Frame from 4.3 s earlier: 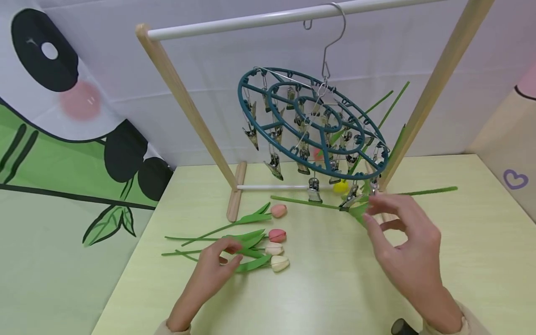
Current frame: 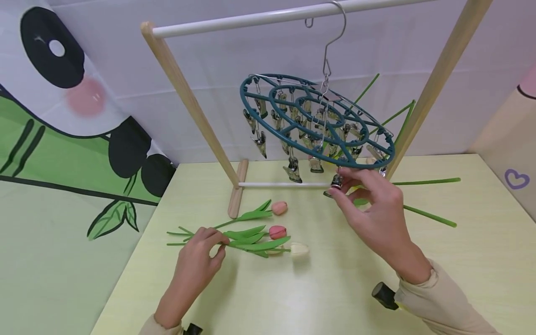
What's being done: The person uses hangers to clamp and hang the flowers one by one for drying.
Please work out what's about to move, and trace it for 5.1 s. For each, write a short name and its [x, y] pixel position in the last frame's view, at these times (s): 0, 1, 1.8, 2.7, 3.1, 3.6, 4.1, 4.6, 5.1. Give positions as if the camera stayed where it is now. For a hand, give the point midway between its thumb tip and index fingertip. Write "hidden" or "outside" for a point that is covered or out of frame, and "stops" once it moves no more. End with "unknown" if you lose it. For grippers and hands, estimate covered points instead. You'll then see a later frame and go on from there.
white tulip: [237, 246] [250, 242] [261, 235] [268, 234] [272, 233] [279, 236] [286, 240] [292, 233] [297, 231]
left hand: [218, 245] [228, 238] [238, 231] [247, 228] [249, 230] [258, 229] [270, 232] [275, 235] [275, 233]
right hand: [325, 184] [338, 183] [335, 185] [333, 190] [325, 199] [304, 212] [281, 231] [280, 232] [285, 231]

